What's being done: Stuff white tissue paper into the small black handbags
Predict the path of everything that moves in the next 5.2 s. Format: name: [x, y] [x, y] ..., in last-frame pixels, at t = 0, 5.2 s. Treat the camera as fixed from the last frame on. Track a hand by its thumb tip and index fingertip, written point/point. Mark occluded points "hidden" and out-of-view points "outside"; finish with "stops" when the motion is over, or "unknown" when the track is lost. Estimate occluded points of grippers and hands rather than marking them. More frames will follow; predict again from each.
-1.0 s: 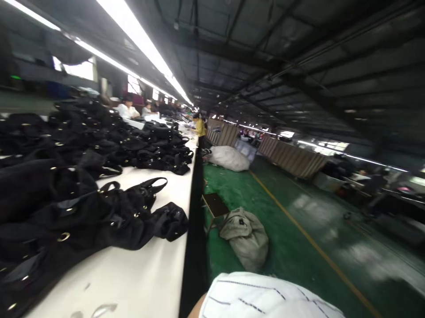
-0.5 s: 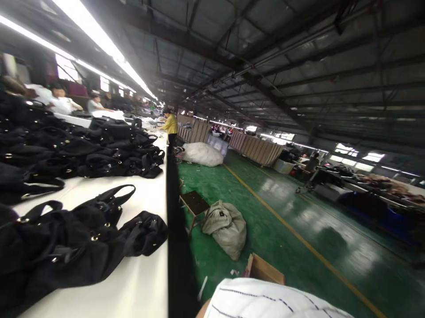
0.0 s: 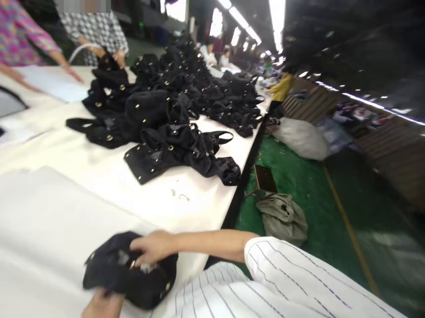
small black handbag: [130, 270] [164, 221]
right hand: [137, 266]/[141, 254] [179, 192]/[172, 192]

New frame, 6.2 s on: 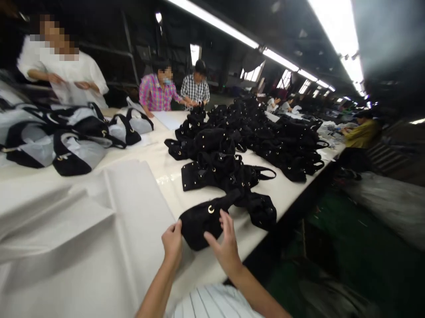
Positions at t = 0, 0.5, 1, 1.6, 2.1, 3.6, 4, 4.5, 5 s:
small black handbag: [201, 223] [207, 225] [199, 223] [194, 234] [191, 226] [176, 215] [180, 215] [183, 216] [182, 224]
right hand: [209, 232]/[220, 210] [216, 211]/[217, 209] [209, 204]/[210, 205] [221, 200]/[221, 195] [207, 205]/[213, 203] [195, 178]/[190, 177] [191, 198]/[185, 195] [198, 201]/[195, 197] [197, 208]/[194, 207]

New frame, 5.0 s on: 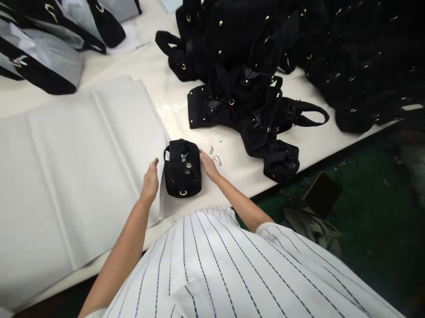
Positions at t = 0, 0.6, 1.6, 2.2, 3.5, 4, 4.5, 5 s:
small black handbag: [183, 168] [179, 173] [179, 171] [188, 173] [180, 180] [177, 179] stops
left hand: [154, 164]/[159, 159] [171, 167]/[166, 165] [170, 164]/[170, 163] [182, 169]/[179, 163] [175, 175]/[178, 168] [174, 174]/[174, 165] [174, 174]/[176, 165] [171, 172]/[174, 164]
right hand: [200, 154]/[197, 150] [180, 167]/[190, 165] [173, 156]/[175, 162] [195, 168]/[202, 165] [182, 177]/[185, 180] [180, 175]/[184, 179] [183, 174]/[185, 176] [184, 172]/[184, 172]

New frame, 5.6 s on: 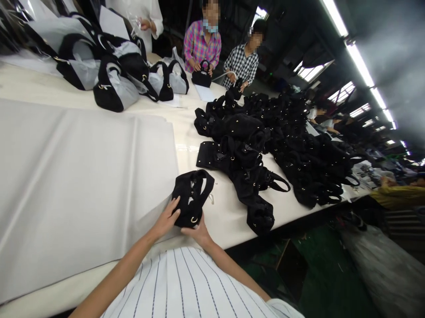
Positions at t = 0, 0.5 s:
small black handbag: [190, 200] [201, 172]
left hand: [181, 207]/[180, 196] [161, 193]/[162, 190]
right hand: [186, 227]/[199, 203] [204, 186]/[206, 183]

